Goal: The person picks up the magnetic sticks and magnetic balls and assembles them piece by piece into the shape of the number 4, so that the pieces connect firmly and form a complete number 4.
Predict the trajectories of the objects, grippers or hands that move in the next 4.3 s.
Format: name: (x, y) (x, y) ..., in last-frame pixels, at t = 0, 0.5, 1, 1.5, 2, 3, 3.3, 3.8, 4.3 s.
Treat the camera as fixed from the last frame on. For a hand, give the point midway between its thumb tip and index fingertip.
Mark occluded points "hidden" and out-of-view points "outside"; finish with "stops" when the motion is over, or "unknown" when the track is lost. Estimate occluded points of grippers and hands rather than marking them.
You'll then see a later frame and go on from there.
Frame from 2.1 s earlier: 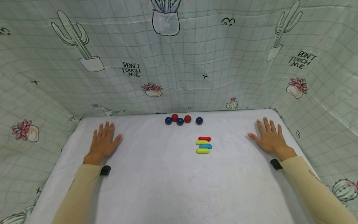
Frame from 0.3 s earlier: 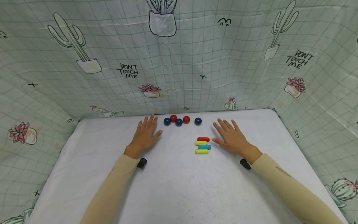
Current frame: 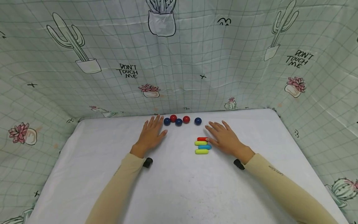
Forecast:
dark blue magnetic ball: (167, 121) (167, 121) (167, 121) (168, 122) (167, 122) (167, 136) (170, 143) (173, 147) (169, 147)
red magnetic stick: (203, 139) (203, 139) (203, 139) (202, 138) (202, 138) (191, 140) (185, 143) (182, 146) (179, 146)
left hand: (166, 123) (169, 123) (170, 124) (170, 123) (169, 122) (170, 136) (173, 143) (175, 147) (172, 147)
right hand: (207, 133) (203, 135) (203, 137) (204, 138) (204, 138) (194, 140) (188, 142) (185, 145) (188, 137)

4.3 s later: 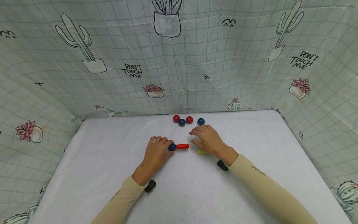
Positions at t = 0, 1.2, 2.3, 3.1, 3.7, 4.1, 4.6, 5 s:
dark blue magnetic ball: (172, 147) (170, 148) (169, 148) (166, 148) (163, 147) stops
red magnetic stick: (182, 146) (180, 146) (179, 147) (176, 149) (172, 152) (169, 154) (165, 155) (165, 155)
dark blue magnetic ball: (201, 121) (202, 125) (190, 145) (186, 149) (180, 157) (175, 161) (164, 166) (164, 166)
left hand: (175, 147) (174, 148) (172, 147) (169, 148) stops
right hand: (191, 137) (202, 126) (190, 145) (185, 149) (180, 157) (176, 161) (179, 157) (201, 142)

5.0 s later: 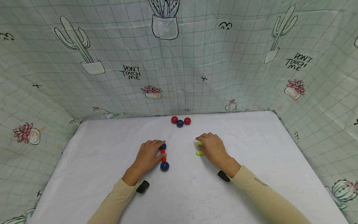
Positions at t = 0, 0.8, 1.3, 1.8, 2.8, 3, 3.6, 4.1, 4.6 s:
yellow magnetic stick: (200, 144) (199, 144) (198, 143) (189, 150) (172, 166) stops
left hand: (167, 148) (167, 148) (167, 148) (167, 148) (167, 148) (167, 148) (167, 151) (167, 166) (166, 167)
right hand: (199, 143) (200, 143) (199, 142) (190, 149) (174, 165) stops

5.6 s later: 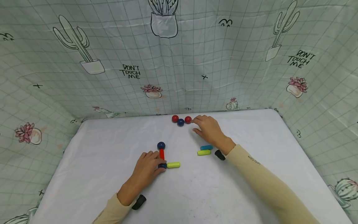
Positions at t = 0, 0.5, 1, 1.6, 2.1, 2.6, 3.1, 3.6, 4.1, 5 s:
red magnetic ball: (188, 119) (188, 119) (188, 120) (189, 121) (191, 130) (187, 156) (184, 165) stops
right hand: (193, 126) (192, 122) (191, 120) (190, 121) (192, 132) (188, 157) (185, 165) (184, 166) (184, 165) (199, 152)

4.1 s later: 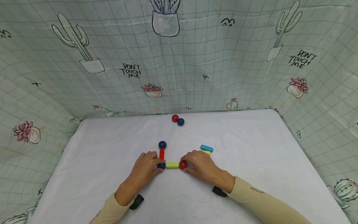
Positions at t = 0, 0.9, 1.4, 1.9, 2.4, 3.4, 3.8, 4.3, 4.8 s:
light blue magnetic stick: (207, 148) (207, 148) (207, 148) (206, 147) (204, 147) (193, 147) (189, 150) (186, 152) (183, 153)
right hand: (184, 165) (199, 152) (207, 146) (207, 146) (206, 146) (194, 147) (190, 149) (187, 149) (185, 149)

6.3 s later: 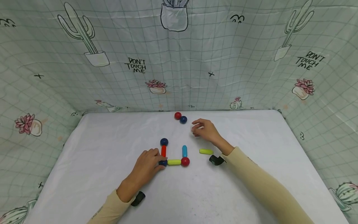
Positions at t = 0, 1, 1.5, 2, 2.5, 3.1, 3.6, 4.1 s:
dark blue magnetic ball: (183, 119) (183, 120) (183, 119) (184, 120) (185, 124) (187, 134) (188, 139) (185, 141)
left hand: (167, 163) (167, 163) (168, 162) (184, 161) (188, 161) stops
right hand: (193, 127) (186, 119) (184, 119) (185, 120) (186, 123) (188, 133) (188, 138) (186, 139)

